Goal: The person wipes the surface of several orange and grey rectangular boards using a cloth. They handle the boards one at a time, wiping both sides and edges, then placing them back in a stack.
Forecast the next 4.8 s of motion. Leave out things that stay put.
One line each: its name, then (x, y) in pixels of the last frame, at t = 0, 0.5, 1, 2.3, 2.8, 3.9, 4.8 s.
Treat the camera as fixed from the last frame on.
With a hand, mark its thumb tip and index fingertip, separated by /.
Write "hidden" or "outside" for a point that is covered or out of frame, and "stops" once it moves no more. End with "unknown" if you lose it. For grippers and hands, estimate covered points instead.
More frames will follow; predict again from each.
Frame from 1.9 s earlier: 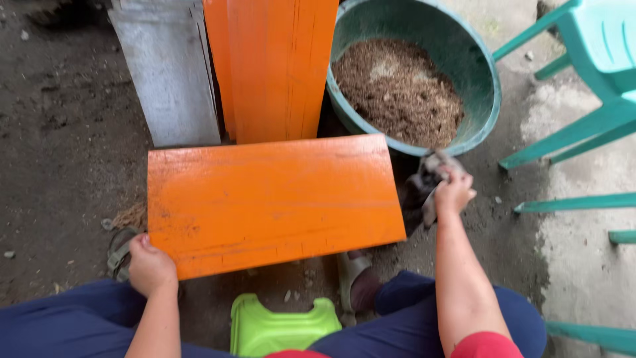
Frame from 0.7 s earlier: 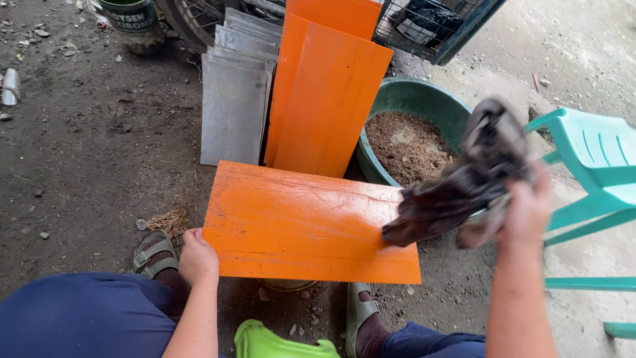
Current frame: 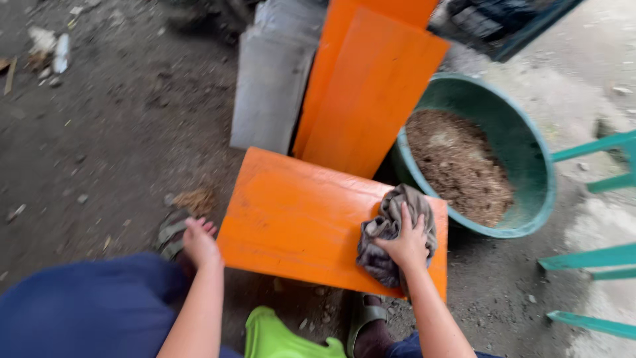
orange rectangular board: (333, 225) (344, 232) (346, 231) (322, 231) (308, 240) (350, 231) (342, 232)
grey cloth rag: (396, 236) (302, 187) (265, 247) (299, 239) (420, 250) (286, 234) (265, 243)
left hand: (184, 214)/(198, 213) (175, 250)/(202, 223) (168, 256)/(193, 231) (224, 209)/(217, 218) (210, 220)/(202, 231) (243, 251)/(236, 246) (178, 244)/(154, 237)
right hand: (371, 241)/(405, 200) (293, 205)/(284, 163) (269, 274)/(238, 258) (279, 242)/(269, 225) (409, 244)/(407, 228) (268, 254)/(251, 248) (238, 281)/(236, 274)

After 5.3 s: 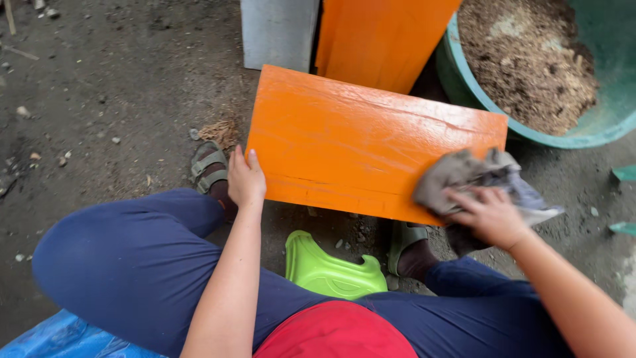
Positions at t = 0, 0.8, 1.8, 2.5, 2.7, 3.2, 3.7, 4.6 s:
orange rectangular board: (376, 147) (350, 163) (361, 158) (351, 171) (349, 171) (355, 170) (343, 160) (366, 155)
grey cloth rag: (479, 196) (345, 177) (548, 142) (326, 159) (378, 135) (508, 188) (363, 185) (482, 196)
left hand: (250, 152)/(237, 147) (246, 153)/(226, 142) (258, 143)/(236, 133) (246, 161)/(228, 145) (244, 157)/(225, 146) (252, 147)/(235, 137) (245, 141)/(230, 134) (252, 118)/(241, 114)
right hand: (473, 225)/(445, 212) (322, 184)/(315, 174) (579, 142)/(596, 109) (303, 187)/(301, 150) (350, 159)/(356, 128) (482, 184)/(509, 169) (336, 198)/(335, 176) (485, 174)/(474, 172)

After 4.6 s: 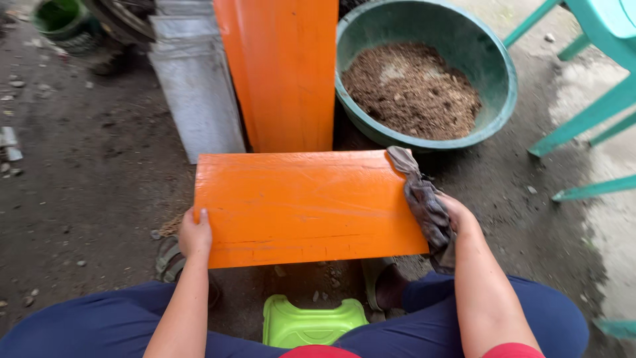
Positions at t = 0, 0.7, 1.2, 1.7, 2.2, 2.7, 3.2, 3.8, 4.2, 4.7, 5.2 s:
orange rectangular board: (312, 208) (317, 139) (322, 187) (322, 211) (312, 212) (307, 209) (309, 198) (310, 206) (299, 215) (303, 205) (298, 203)
grey cloth rag: (427, 211) (453, 175) (439, 177) (444, 181) (423, 189) (422, 235) (412, 151) (268, 208) (366, 165) (459, 162) (262, 236)
left hand: (201, 207)/(192, 207) (158, 153)/(155, 147) (179, 210)/(181, 201) (196, 235)/(212, 213) (205, 235)/(221, 209) (177, 216)/(169, 186) (191, 205)/(203, 215) (196, 222)/(206, 234) (187, 234)/(195, 241) (192, 222)/(198, 232) (182, 221)/(196, 223)
right hand: (420, 191)/(413, 192) (454, 157)/(461, 133) (446, 167)/(449, 159) (440, 176)/(444, 171) (414, 177)/(418, 169) (425, 209)/(431, 205) (429, 139)/(421, 121) (242, 223)/(235, 202) (345, 165)/(346, 145) (455, 153)/(467, 135) (242, 256)/(233, 242)

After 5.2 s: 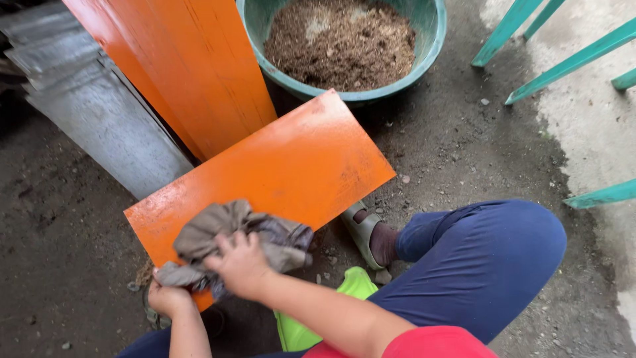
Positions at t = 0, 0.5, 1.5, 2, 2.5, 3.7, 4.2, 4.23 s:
orange rectangular board: (263, 197) (256, 201) (269, 212) (280, 200) (274, 176) (268, 180) (266, 189) (269, 187)
grey cloth rag: (237, 247) (367, 161) (281, 159) (424, 103) (306, 141) (347, 159) (352, 121) (338, 134)
left hand: (147, 264)/(164, 260) (152, 277)/(169, 276) (164, 270)/(182, 279) (164, 267)/(180, 268) (170, 307)/(194, 278) (155, 300)/(184, 282) (145, 308)/(156, 298) (157, 305)/(174, 290)
right hand: (224, 274)/(209, 265) (363, 176)/(360, 156) (276, 170)/(266, 163) (420, 83)/(424, 66) (284, 151)/(277, 120) (361, 179)/(344, 183) (356, 114)/(334, 84) (337, 124)/(315, 92)

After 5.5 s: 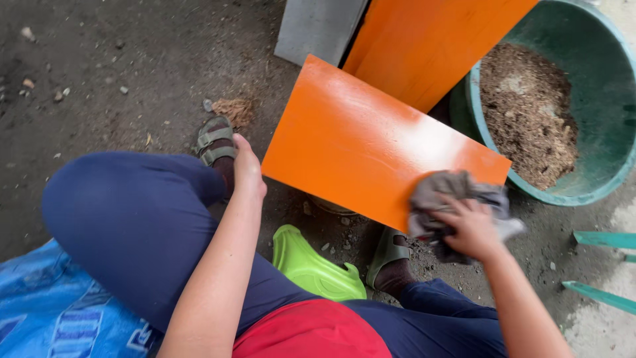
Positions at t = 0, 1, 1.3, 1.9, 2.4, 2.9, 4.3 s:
orange rectangular board: (383, 156) (363, 180) (352, 175) (347, 151) (344, 151) (348, 157) (424, 113)
grey cloth rag: (457, 212) (346, 122) (478, 201) (452, 182) (402, 173) (476, 236) (536, 178)
left hand: (235, 132)/(236, 141) (262, 128)/(256, 139) (266, 123)/(259, 140) (257, 123)/(254, 138) (244, 127)/(250, 139) (249, 125)/(244, 136) outside
right hand: (449, 239)/(433, 213) (309, 116)/(310, 97) (456, 185)/(469, 174) (419, 177)/(432, 148) (358, 188)/(377, 161) (494, 224)/(512, 218) (534, 177)/(574, 153)

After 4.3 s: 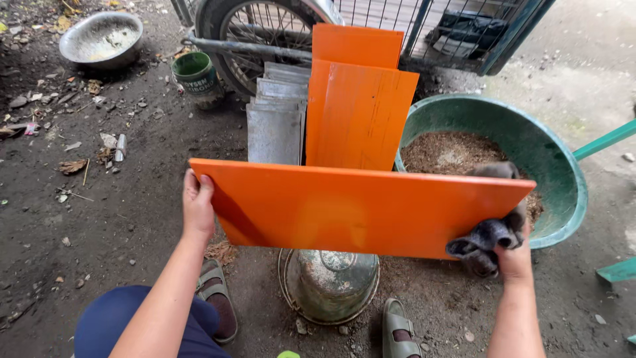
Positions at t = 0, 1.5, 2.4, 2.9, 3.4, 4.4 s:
orange rectangular board: (356, 212) (366, 220) (324, 230) (329, 227) (331, 225) (457, 156)
grey cloth rag: (489, 234) (363, 197) (469, 201) (520, 255) (448, 282) outside
left hand: (205, 174)/(210, 176) (228, 180)/(236, 192) (200, 189)/(207, 196) (193, 187)/(198, 191) (188, 187)/(193, 192) (275, 225)/(292, 219)
right hand: (486, 233)/(505, 203) (323, 215)/(320, 183) (446, 221)/(438, 188) (549, 250)/(560, 237) (445, 255)/(456, 231) outside

